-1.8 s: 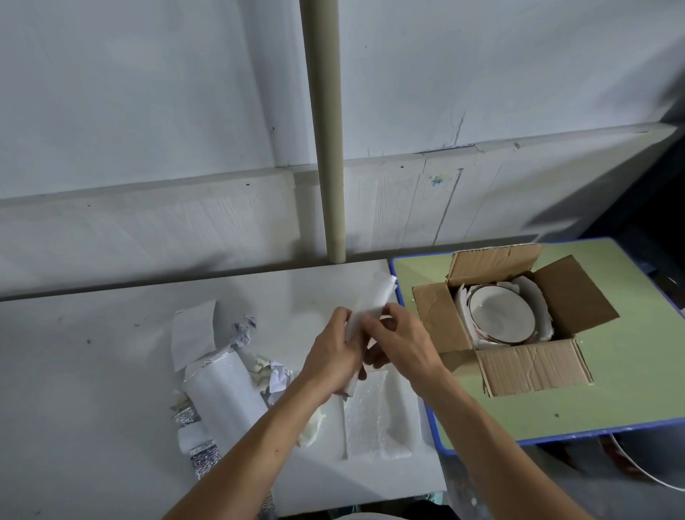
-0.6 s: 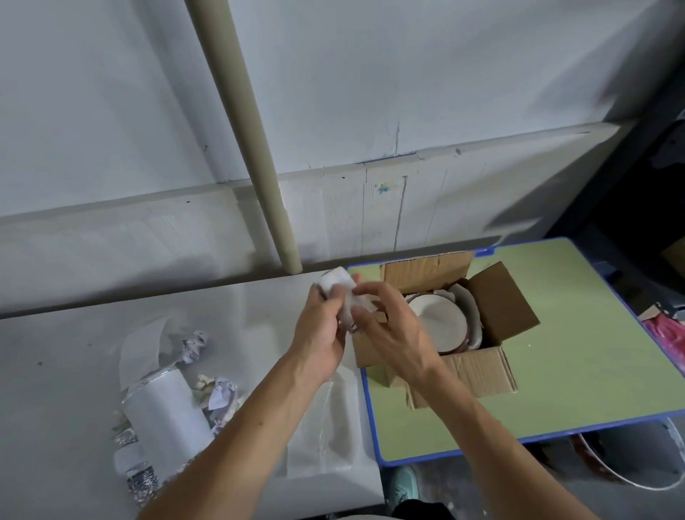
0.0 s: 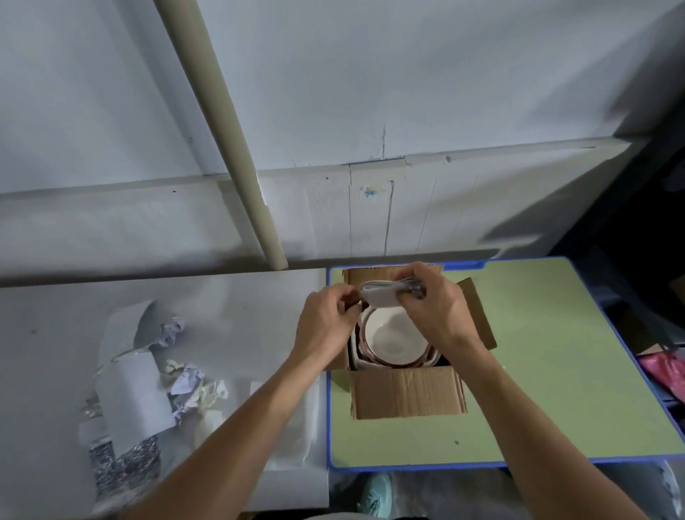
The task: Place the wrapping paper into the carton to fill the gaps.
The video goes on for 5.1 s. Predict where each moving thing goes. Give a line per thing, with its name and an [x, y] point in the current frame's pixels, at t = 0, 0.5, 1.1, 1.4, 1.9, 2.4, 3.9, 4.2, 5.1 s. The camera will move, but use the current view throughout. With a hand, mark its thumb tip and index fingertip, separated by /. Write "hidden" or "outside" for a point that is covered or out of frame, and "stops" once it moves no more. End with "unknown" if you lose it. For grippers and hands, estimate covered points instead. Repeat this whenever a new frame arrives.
folded white foil-backed foam sheet: [385, 292] [423, 288] [355, 302] [354, 313] [352, 317] hidden hidden hidden hidden
white foil-backed foam sheet: [135, 399] [135, 399] [135, 399] [135, 399] [135, 399] [135, 399] [135, 399] [135, 399] [149, 380]
left hand: [364, 301]/[363, 295] [381, 338]/[372, 310] [366, 330]/[366, 306] [361, 345]/[363, 338] [360, 338]/[361, 326] [366, 351]/[364, 318] [268, 358]/[268, 343] [170, 386]/[170, 373] [109, 400]/[109, 377]
right hand: [401, 292]/[395, 280] [438, 290]/[430, 272] [378, 300]/[357, 288] [368, 308]/[350, 303] [362, 311]/[354, 308] [361, 311]/[354, 316] [296, 324]/[274, 324] [219, 358]/[203, 354] [139, 379]/[147, 356]

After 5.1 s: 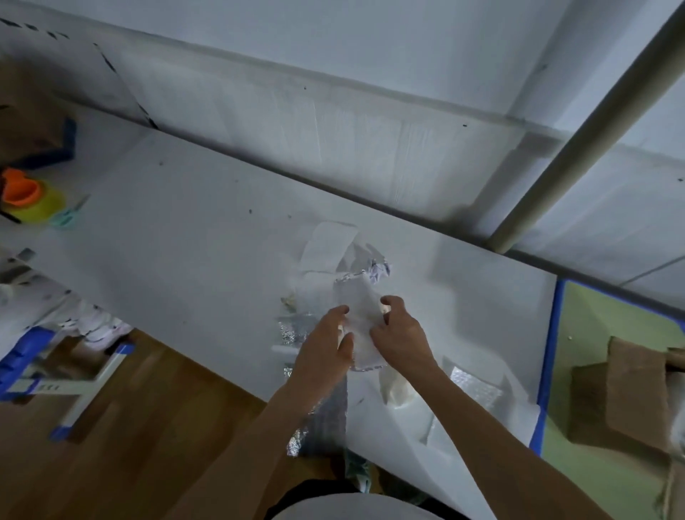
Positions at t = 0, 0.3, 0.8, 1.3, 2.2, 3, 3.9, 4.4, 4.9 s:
white foil-backed foam sheet: [361, 316] [410, 310] [410, 333] [426, 319] [505, 294] [658, 361] outside outside outside
long silver foil wrapping sheet: [323, 423] [323, 423] [341, 380] [366, 376] [364, 355] stops
left hand: [349, 331]/[349, 305] [329, 323]/[319, 307] [342, 341]/[342, 337] [378, 303]/[375, 293] [555, 312]/[534, 337] outside outside outside outside
right hand: [377, 322]/[382, 300] [435, 315]/[436, 297] [439, 339]/[435, 318] [459, 325]/[453, 301] [529, 335]/[531, 300] outside outside outside outside

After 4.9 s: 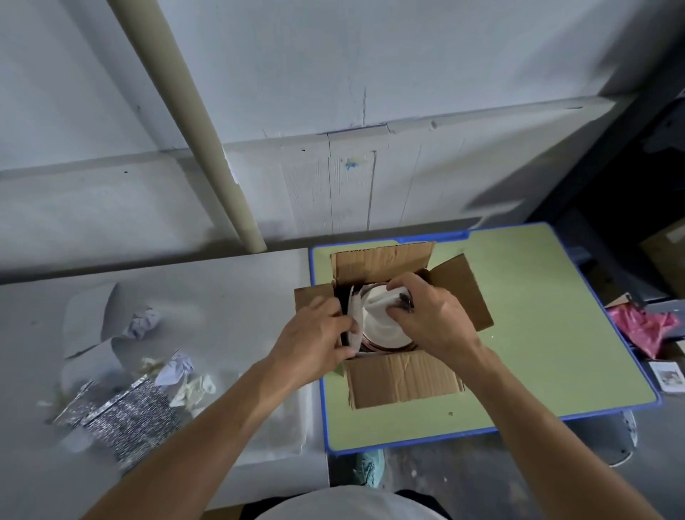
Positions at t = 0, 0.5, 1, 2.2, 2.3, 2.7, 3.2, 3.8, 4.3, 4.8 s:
white foil-backed foam sheet: [390, 301] [404, 304] [375, 330] [345, 346] hidden hidden hidden hidden hidden hidden
left hand: [356, 349]/[358, 325] [356, 340]/[368, 321] [356, 328]/[364, 321] [354, 323]/[359, 322] [355, 321]/[361, 320] [355, 322]/[360, 320] [353, 323]/[358, 323] [350, 325]/[357, 326] [342, 344]/[357, 328] [336, 336]/[336, 296]
right hand: [391, 307]/[392, 288] [404, 311]/[405, 288] [383, 327]/[381, 309] [339, 349]/[350, 350] [335, 352]/[351, 354] [340, 394]/[356, 367] [339, 400]/[363, 364] [379, 346]/[369, 331] [360, 347]/[366, 355] [349, 330]/[347, 338]

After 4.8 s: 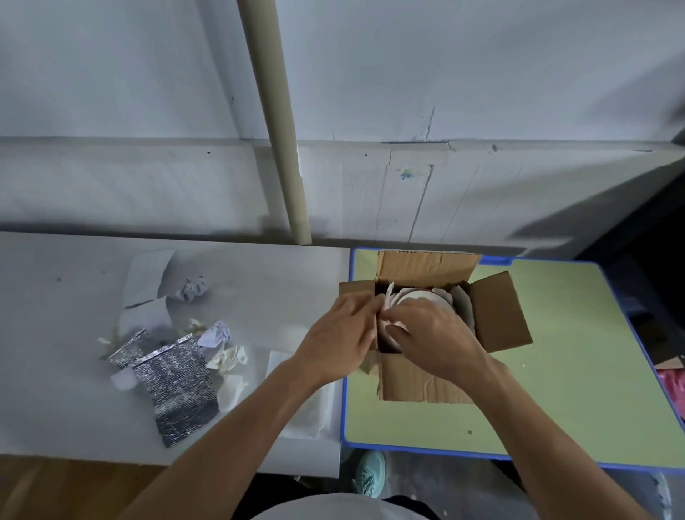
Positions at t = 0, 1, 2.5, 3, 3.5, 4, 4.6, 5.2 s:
long silver foil wrapping sheet: [178, 387] [173, 395] [314, 345] [366, 337] [404, 339] [414, 338] [474, 310] [498, 294]
left hand: [376, 325]/[381, 289] [152, 371]/[162, 355] [311, 314]/[308, 298] [347, 314]/[353, 309] [397, 334]/[393, 324] [415, 346]/[412, 319] [449, 312]/[459, 298] [463, 295]/[470, 284]
right hand: [391, 321]/[386, 329] [216, 369]/[209, 357] [323, 313]/[323, 299] [376, 311]/[382, 305] [417, 334]/[425, 327] [422, 348]/[424, 331] [492, 313]/[476, 296] [516, 300]/[505, 284]

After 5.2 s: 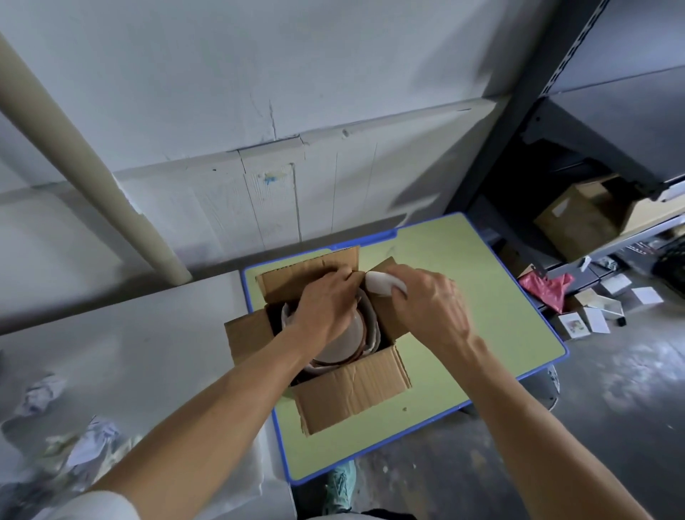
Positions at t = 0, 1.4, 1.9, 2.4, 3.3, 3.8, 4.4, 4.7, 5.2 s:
long silver foil wrapping sheet: [384, 283] [390, 287] [383, 284] [359, 291] hidden hidden hidden hidden hidden
left hand: [356, 292]/[359, 278] [362, 300]/[362, 299] [354, 292]/[351, 297] [343, 299]/[353, 291] [337, 302]/[344, 298] [339, 307]/[345, 293] [338, 312]/[345, 290] [301, 321]/[304, 307] [114, 433]/[118, 416]
right hand: [399, 286]/[386, 273] [406, 290]/[399, 277] [398, 287]/[391, 275] [365, 286]/[368, 280] [356, 301]/[357, 297] [367, 304]/[356, 290] [377, 288]/[360, 277] [335, 299]/[308, 297] [159, 395]/[136, 392]

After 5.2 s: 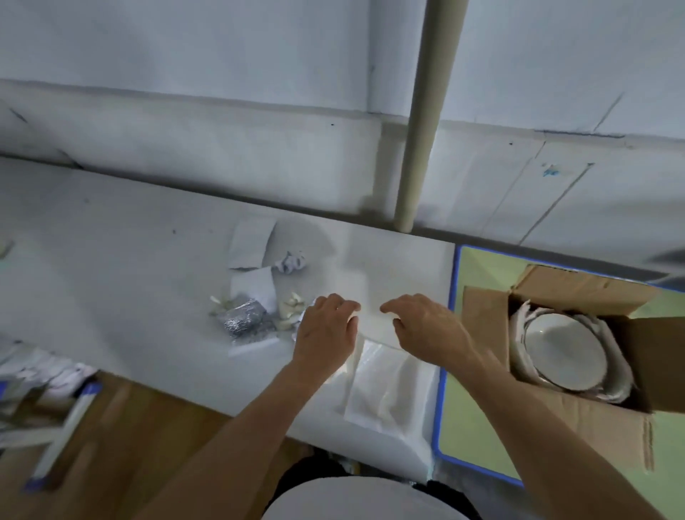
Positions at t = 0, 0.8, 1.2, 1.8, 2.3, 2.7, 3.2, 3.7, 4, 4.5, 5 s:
small silver foil wrapping sheet: [247, 321] [259, 322] [266, 334] [317, 317] [403, 339] [465, 346] [511, 363] [574, 371] [595, 368] [613, 357] [613, 358]
left hand: [351, 319]/[355, 308] [238, 323]/[231, 300] [236, 324]/[237, 319] [294, 287]/[303, 299] [399, 319]/[394, 306] [456, 333]/[463, 325] [522, 348]/[524, 332] [612, 372]/[608, 348] [622, 374]/[619, 353] [642, 360]/[643, 347] [636, 367]/[636, 347]
right hand: [398, 313]/[379, 300] [288, 318]/[275, 304] [287, 314]/[275, 301] [312, 296]/[314, 296] [413, 315]/[410, 307] [480, 334]/[481, 320] [539, 349]/[545, 343] [613, 390]/[627, 380] [629, 378]/[647, 360] [650, 360]/[662, 353] [663, 358]/[663, 346]

